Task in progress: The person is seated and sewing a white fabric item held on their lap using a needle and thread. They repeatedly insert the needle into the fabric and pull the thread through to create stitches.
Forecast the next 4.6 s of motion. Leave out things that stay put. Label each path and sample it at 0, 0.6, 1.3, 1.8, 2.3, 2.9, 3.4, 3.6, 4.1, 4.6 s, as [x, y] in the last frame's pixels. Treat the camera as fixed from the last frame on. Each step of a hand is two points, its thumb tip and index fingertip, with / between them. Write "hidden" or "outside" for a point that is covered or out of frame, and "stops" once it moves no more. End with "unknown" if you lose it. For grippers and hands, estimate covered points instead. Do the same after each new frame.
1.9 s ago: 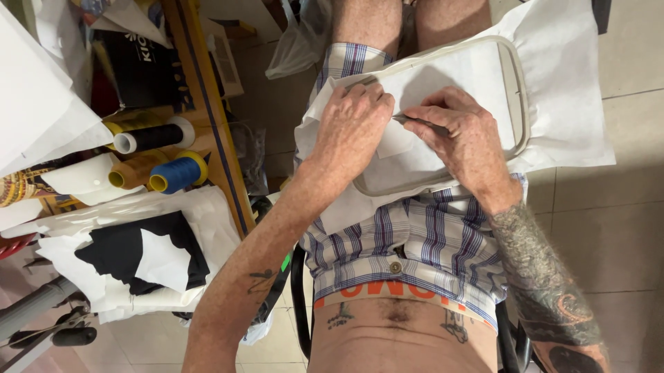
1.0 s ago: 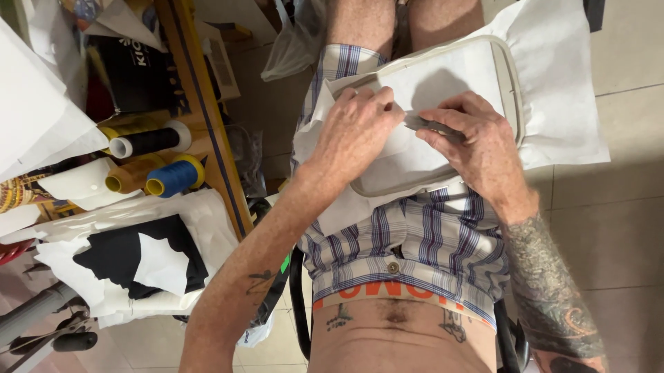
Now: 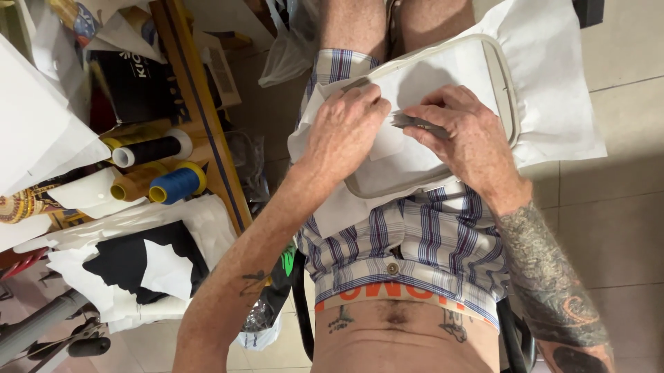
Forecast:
dark metal thread snips: [421, 124] [420, 126] [412, 126] [411, 125] [414, 126] [408, 123] [417, 122] [421, 118] [407, 121] [413, 121]
left hand: [373, 111]/[376, 120] [373, 117]/[373, 120] [372, 120]/[374, 119] [370, 119]/[373, 119] [369, 116]/[372, 121] [370, 112]/[370, 121] [369, 115]/[370, 123] [370, 116]/[369, 122] [370, 116]/[369, 123] [366, 123]/[368, 120]
right hand: [406, 130]/[405, 113] [402, 129]/[404, 115] [398, 126]/[401, 115] [395, 126]/[396, 114] [400, 131]/[400, 117] [390, 122]/[389, 112] [402, 127]/[401, 115] [407, 129]/[406, 112] [388, 126]/[383, 112] [402, 126]/[395, 114]

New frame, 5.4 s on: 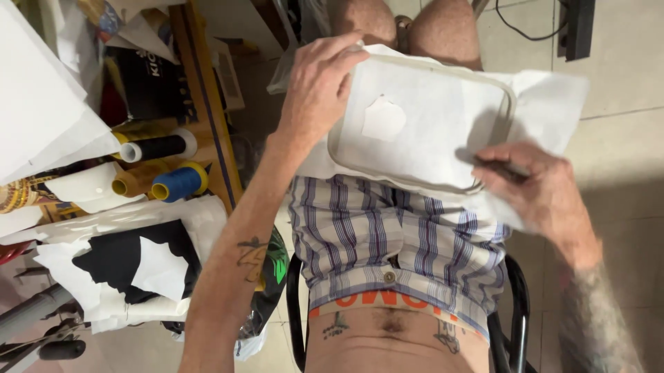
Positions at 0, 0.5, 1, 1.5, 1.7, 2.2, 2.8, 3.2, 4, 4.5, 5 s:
dark metal thread snips: [493, 166] [483, 176] [477, 170] [435, 110] [421, 107] [416, 106] [422, 105] [416, 103] [419, 100] [410, 99] [507, 60]
left hand: [350, 77]/[363, 53] [377, 95]/[375, 87] [372, 86]/[369, 80] [384, 100]/[386, 95] [388, 97]/[386, 96] [379, 97]/[382, 93] [379, 97]/[382, 94] [383, 93]/[380, 98] [379, 94]/[380, 98] [382, 95]/[381, 95] [361, 110]/[360, 91]
right hand: [482, 176]/[483, 161] [467, 194]/[465, 168] [458, 185]/[456, 158] [419, 124]/[422, 100] [406, 116]/[411, 93] [398, 113]/[399, 95] [405, 117]/[407, 95] [399, 113]/[396, 93] [403, 112]/[397, 92] [393, 111]/[386, 93] [473, 69]/[479, 56]

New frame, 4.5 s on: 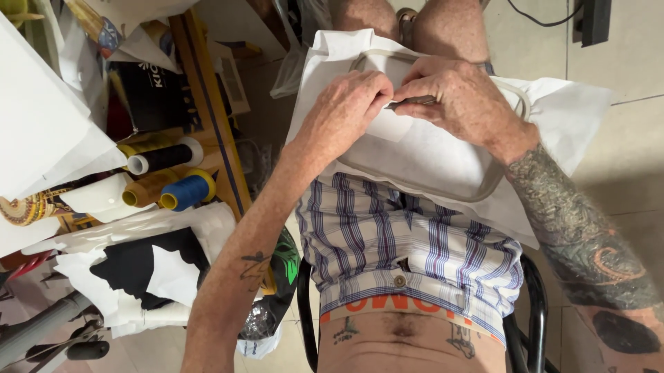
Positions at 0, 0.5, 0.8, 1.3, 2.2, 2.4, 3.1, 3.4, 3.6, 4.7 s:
dark metal thread snips: [414, 102] [517, 57] [532, 84] [490, 127] [430, 106] [429, 107] [428, 108] [427, 103] [425, 102] [420, 101]
left hand: [385, 98]/[384, 98] [363, 115]/[361, 95] [339, 101]/[331, 65] [394, 108]/[415, 98] [401, 95]/[400, 96] [402, 95]/[402, 95] [398, 93]/[400, 92] [400, 93]/[402, 90] [401, 92]/[404, 88] [393, 90]/[393, 85]
right hand: [397, 114]/[389, 96] [480, 68]/[486, 53] [508, 95]/[524, 75] [477, 131]/[471, 114] [417, 115]/[418, 94] [417, 112]/[416, 94] [420, 114]/[416, 95] [415, 110]/[410, 95] stops

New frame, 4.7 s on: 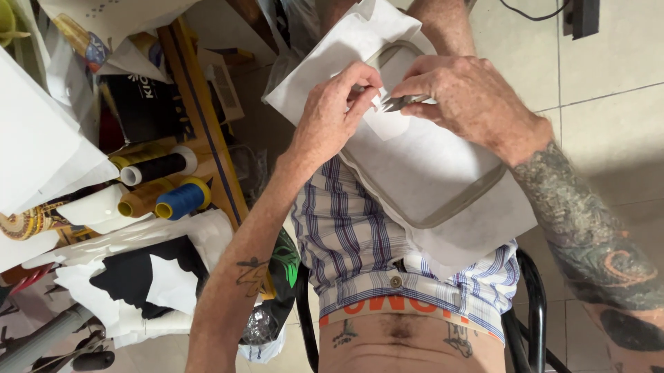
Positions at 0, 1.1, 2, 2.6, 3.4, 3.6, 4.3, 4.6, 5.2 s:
dark metal thread snips: [406, 100] [397, 94] [465, 162] [437, 95] [424, 91] [428, 85] [420, 88] [417, 88] [464, 95]
small white fabric scrap: [378, 100] [374, 101] [384, 84] [403, 94] [395, 92] [396, 92] [394, 92] [393, 93] [380, 98]
left hand: [377, 92]/[378, 86] [374, 92]/[376, 87] [384, 74]/[387, 67] [392, 96]/[391, 92] [397, 94]/[399, 89] [396, 94]/[395, 92] [393, 94]/[392, 92] [393, 98]/[393, 93] [380, 102]/[379, 96]
right hand: [402, 113]/[390, 94] [397, 110]/[380, 102] [449, 174]/[443, 153] [434, 110]/[419, 83] [419, 102]/[405, 88] [422, 102]/[406, 84] [418, 104]/[401, 91] [416, 105]/[397, 90] [449, 121]/[436, 100]

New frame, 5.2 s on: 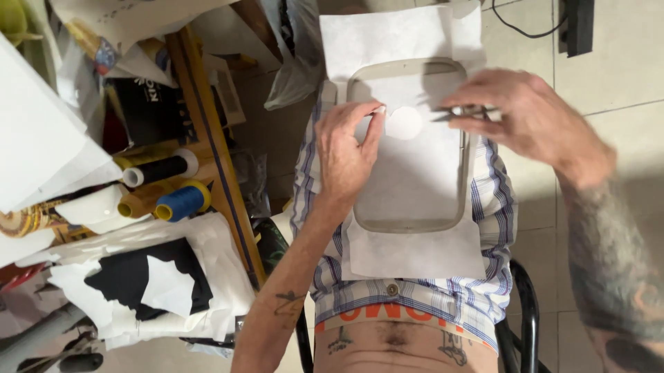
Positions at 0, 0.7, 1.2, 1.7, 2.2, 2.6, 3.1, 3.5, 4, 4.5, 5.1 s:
dark metal thread snips: [463, 112] [478, 177] [460, 124] [452, 119] [450, 112] [457, 112] [447, 112] [449, 111] [443, 112] [437, 115] [484, 113]
small white fabric scrap: [383, 111] [427, 104] [426, 110] [421, 110] [437, 103] [440, 104] [440, 100] [435, 101] [435, 99] [428, 108] [400, 120]
left hand: [382, 115]/[381, 109] [422, 103]/[428, 98] [409, 118]/[420, 109] [421, 112]/[426, 110] [431, 109]/[432, 106] [429, 106]/[428, 106] [432, 107]/[431, 107] [427, 104]/[426, 102] [426, 104]/[426, 104] [426, 107]/[425, 105] [397, 114]/[401, 111]
right hand: [448, 136]/[436, 116] [455, 188]/[446, 170] [452, 139]/[445, 115] [441, 132]/[433, 110] [439, 127]/[438, 113] [447, 129]/[439, 108] [437, 127]/[431, 110] [440, 130]/[428, 108] [433, 128]/[421, 113] [432, 131]/[420, 115] [473, 135]/[463, 109]

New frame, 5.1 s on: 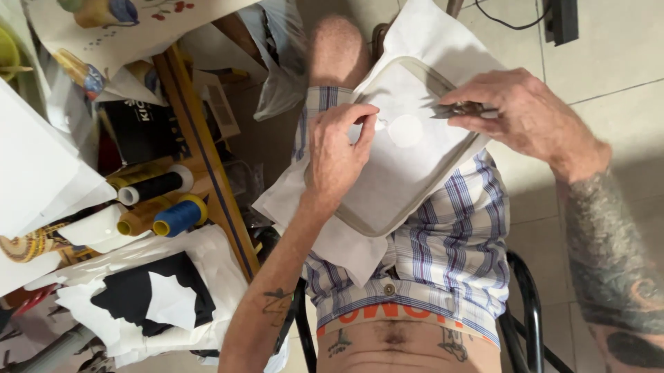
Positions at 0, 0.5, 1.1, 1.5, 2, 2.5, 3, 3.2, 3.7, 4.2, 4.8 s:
embroidery hoop with white fabric: [398, 146] [384, 147] [383, 143] [384, 145] [383, 143] [385, 142] [383, 143] [384, 143] [381, 145] [352, 152] [352, 149]
dark metal thread snips: [460, 110] [471, 170] [433, 129] [430, 130] [425, 124] [429, 124] [421, 125] [422, 126] [424, 128] [413, 147] outside
small white fabric scrap: [379, 122] [408, 116] [402, 123] [398, 121] [391, 111] [390, 110] [387, 110] [387, 110] [306, 99] hidden hidden
left hand: [376, 117]/[378, 114] [404, 104]/[410, 101] [388, 129]/[398, 126] [399, 124]/[397, 121] [404, 119]/[402, 115] [401, 117]/[400, 109] [399, 119]/[397, 113] [399, 118]/[397, 112] [332, 101]/[332, 91] [250, 51]/[251, 42] [228, 49]/[228, 33]
right hand: [450, 132]/[439, 107] [458, 179]/[451, 156] [426, 143]/[414, 119] [420, 143]/[408, 122] [416, 136]/[405, 121] [421, 134]/[407, 122] [412, 136]/[399, 124] [415, 134]/[401, 124] [419, 148]/[405, 127] [409, 173]/[394, 143] outside

